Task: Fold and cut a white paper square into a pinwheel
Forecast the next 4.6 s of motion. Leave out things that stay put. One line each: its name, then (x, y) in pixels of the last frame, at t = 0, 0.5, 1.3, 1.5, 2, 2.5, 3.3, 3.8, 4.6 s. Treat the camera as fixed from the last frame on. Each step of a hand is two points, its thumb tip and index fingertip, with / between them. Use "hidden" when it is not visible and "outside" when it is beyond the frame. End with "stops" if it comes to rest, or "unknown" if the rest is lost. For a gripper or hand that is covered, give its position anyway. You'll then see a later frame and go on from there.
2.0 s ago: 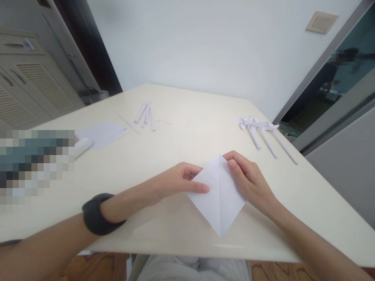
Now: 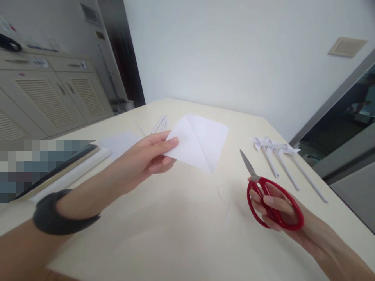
white paper square: (198, 142) (201, 153) (207, 168) (208, 169) (206, 172) stops
red-handled scissors: (261, 188) (247, 198) (236, 219) (237, 221) hidden hidden (236, 220) stops
left hand: (180, 143)/(172, 156) (188, 157)/(185, 165) (194, 179)/(192, 187) (193, 183)/(193, 189) (187, 184)/(190, 192) (187, 184)/(189, 192) (184, 186)/(186, 194) stops
right hand: (260, 196)/(250, 193) (256, 189)/(239, 208) (248, 224)/(216, 222) (250, 229)/(217, 225) unknown

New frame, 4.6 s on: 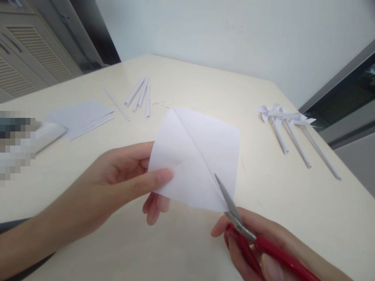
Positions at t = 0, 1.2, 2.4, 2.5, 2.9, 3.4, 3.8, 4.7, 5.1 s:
white paper square: (197, 158) (201, 154) (204, 158) (203, 158) (203, 159) (205, 168) (203, 168) (205, 173) (202, 173)
red-handled scissors: (246, 234) (247, 230) (248, 226) (247, 226) (247, 227) (246, 226) (244, 225) stops
left hand: (163, 177)/(166, 193) (162, 177)/(167, 186) (174, 182)/(158, 213) (173, 182)/(158, 210) (171, 181)/(157, 208) (182, 188)/(168, 215) (181, 186)/(167, 215) (184, 191)/(165, 229) (182, 192)/(162, 232)
right hand: (260, 255)/(216, 235) (254, 257)/(221, 238) (256, 243)/(226, 237) (253, 240)/(224, 235) (254, 236)/(228, 239) (249, 234)/(227, 240) (279, 247)/(227, 242) (246, 235)/(226, 241) (244, 235)/(224, 245)

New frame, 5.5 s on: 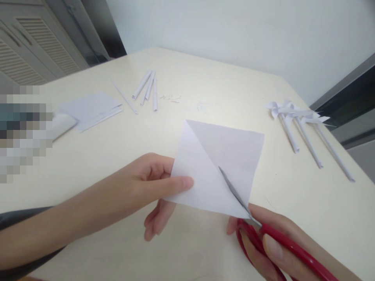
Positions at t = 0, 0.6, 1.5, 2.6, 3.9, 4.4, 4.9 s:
white paper square: (214, 168) (219, 174) (219, 174) (222, 178) (221, 181) (223, 189) (225, 191)
red-handled scissors: (255, 224) (255, 226) (255, 225) (252, 224) (253, 227) (253, 230) (250, 231)
left hand: (193, 185)/(165, 226) (200, 189)/(167, 236) (200, 192)/(166, 242) (201, 197)/(170, 243) (202, 198)/(165, 253) (197, 210)/(162, 258) (192, 223)/(160, 270)
right hand: (263, 238)/(235, 244) (265, 233)/(214, 216) (286, 245)/(236, 240) (256, 238)/(212, 217) (265, 238)/(214, 222) (253, 248)/(232, 260) (241, 245)/(232, 266)

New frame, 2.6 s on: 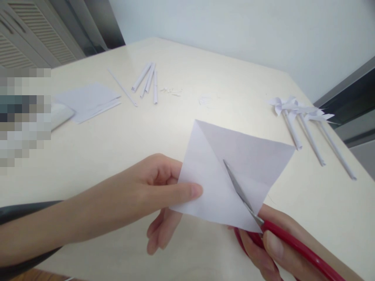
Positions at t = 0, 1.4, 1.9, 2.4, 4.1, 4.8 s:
white paper square: (227, 176) (226, 178) (229, 187) (230, 189) (218, 222) (220, 226)
red-handled scissors: (260, 223) (261, 227) (260, 229) (257, 230) (293, 195) (293, 209)
left hand: (206, 195)/(174, 242) (206, 196)/(168, 252) (201, 208)/(165, 257) (196, 221)/(163, 270) (188, 205)/(164, 220) (204, 224)/(201, 227)
right hand: (266, 240)/(216, 215) (277, 241)/(217, 219) (262, 250)/(237, 259) (250, 246)/(237, 265) (278, 204)/(264, 182) (251, 227)/(256, 200)

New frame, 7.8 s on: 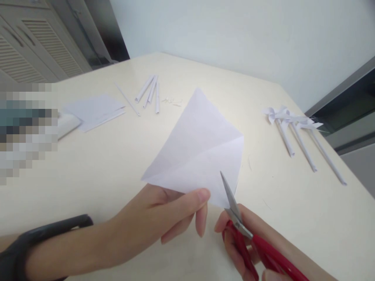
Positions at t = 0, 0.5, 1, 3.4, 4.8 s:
white paper square: (200, 153) (201, 152) (201, 155) (204, 159) (201, 170)
left hand: (206, 193)/(194, 238) (196, 198)/(188, 234) (202, 196)/(193, 235) (210, 196)/(199, 240) (205, 203)/(186, 234)

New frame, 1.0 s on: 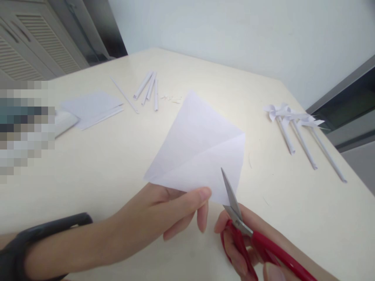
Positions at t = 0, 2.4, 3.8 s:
white paper square: (201, 152) (204, 157) (201, 167)
left hand: (202, 194)/(194, 233) (210, 194)/(199, 238) (205, 200)/(187, 232)
right hand: (250, 263)/(214, 234) (251, 249)/(225, 243) (243, 265)/(217, 246)

